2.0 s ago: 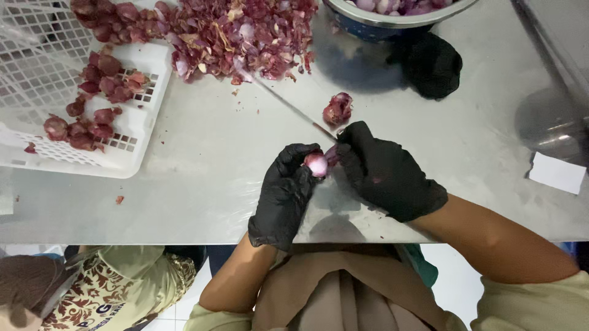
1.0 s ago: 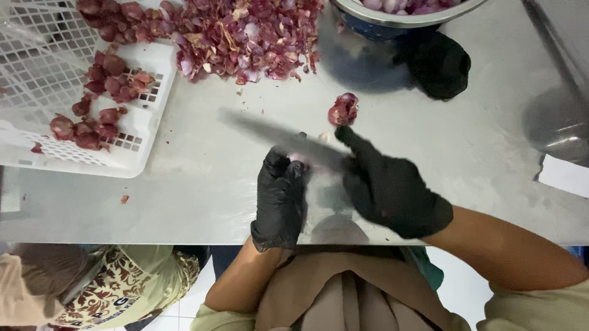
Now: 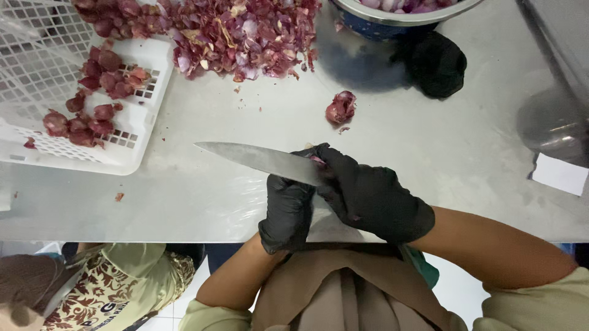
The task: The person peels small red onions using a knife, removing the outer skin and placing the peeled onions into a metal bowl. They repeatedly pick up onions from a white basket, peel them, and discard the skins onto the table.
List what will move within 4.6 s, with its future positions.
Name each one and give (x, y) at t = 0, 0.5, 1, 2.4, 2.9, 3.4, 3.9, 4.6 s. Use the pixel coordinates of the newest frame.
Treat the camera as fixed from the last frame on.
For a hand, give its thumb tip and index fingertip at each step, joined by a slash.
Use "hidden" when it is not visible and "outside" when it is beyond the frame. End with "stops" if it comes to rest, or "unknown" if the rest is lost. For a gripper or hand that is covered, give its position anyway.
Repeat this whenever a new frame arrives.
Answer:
large knife with white handle: (285, 165) (286, 150) (319, 122) (308, 121) (306, 131) (310, 122) (287, 156) (303, 128)
small pale purple onion: (315, 162) (315, 163) (316, 164) (303, 153) (299, 151) (295, 150) (299, 152) (303, 156)
left hand: (316, 172)/(320, 165) (324, 174)/(326, 159) (321, 174)/(318, 146) (299, 164)/(300, 144) (299, 161)/(291, 140) (297, 163)/(289, 138) (303, 166)/(298, 141) (300, 165)/(297, 145)
right hand: (324, 194)/(322, 148) (321, 177)/(321, 149) (346, 135)/(333, 168) (334, 149)/(319, 125) (335, 158)/(324, 119) (335, 154)/(322, 120) (325, 176)/(307, 140) (335, 163)/(315, 124)

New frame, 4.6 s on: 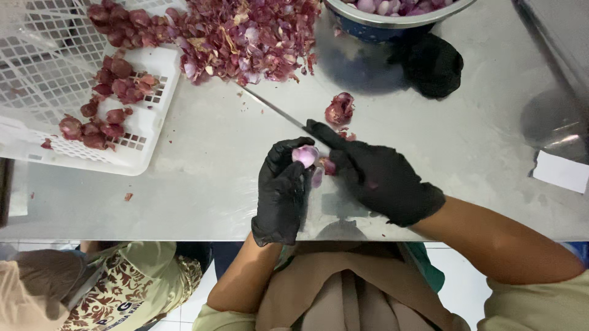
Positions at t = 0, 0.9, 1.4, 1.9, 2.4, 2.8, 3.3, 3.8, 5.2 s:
large knife with white handle: (304, 128) (292, 142) (308, 136) (306, 141) (312, 130) (316, 127) (300, 134) (315, 129) (329, 138)
small pale purple onion: (305, 155) (300, 155) (303, 156) (297, 155) (305, 152) (301, 151) (303, 155) (300, 149) (294, 122)
left hand: (302, 165)/(299, 146) (294, 161)/(290, 147) (309, 164)/(302, 134) (300, 162)/(295, 144) (302, 163)/(299, 136) (302, 161)/(296, 141) (306, 165)/(298, 147) (296, 155)/(299, 138) (303, 123)/(298, 110)
right hand: (335, 162)/(316, 124) (330, 171)/(310, 137) (330, 166)/(318, 132) (332, 165)/(314, 127) (336, 153)/(334, 157) (340, 152)/(327, 133) (333, 166)/(321, 145) (335, 150)/(324, 130) (337, 143)/(328, 138)

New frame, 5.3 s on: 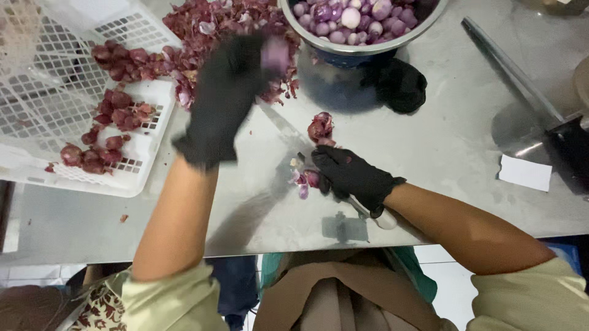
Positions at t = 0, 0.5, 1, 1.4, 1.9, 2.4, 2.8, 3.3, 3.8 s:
large knife with white handle: (310, 153) (351, 102) (344, 114) (346, 106) (347, 101) (344, 101) (342, 110) stops
unpeeled dark red onion: (320, 127) (320, 127) (326, 135) (322, 135) (323, 127) (319, 127) (324, 140) (322, 134) (322, 129)
left hand: (273, 73)/(264, 55) (310, 129)/(309, 106) (321, 148)/(325, 130) (328, 146)/(323, 121) (322, 135)/(325, 115) (308, 124)/(318, 111) (289, 97)/(294, 96) (326, 134)/(332, 127) (321, 129)/(327, 118)
right hand: (318, 157)/(312, 154) (347, 121)/(337, 117) (347, 132)/(340, 128) (337, 129)/(334, 125) (335, 126)/(334, 121) (334, 125)/(332, 126) (334, 129)/(330, 128) (333, 145)/(331, 128) (336, 138)/(328, 122)

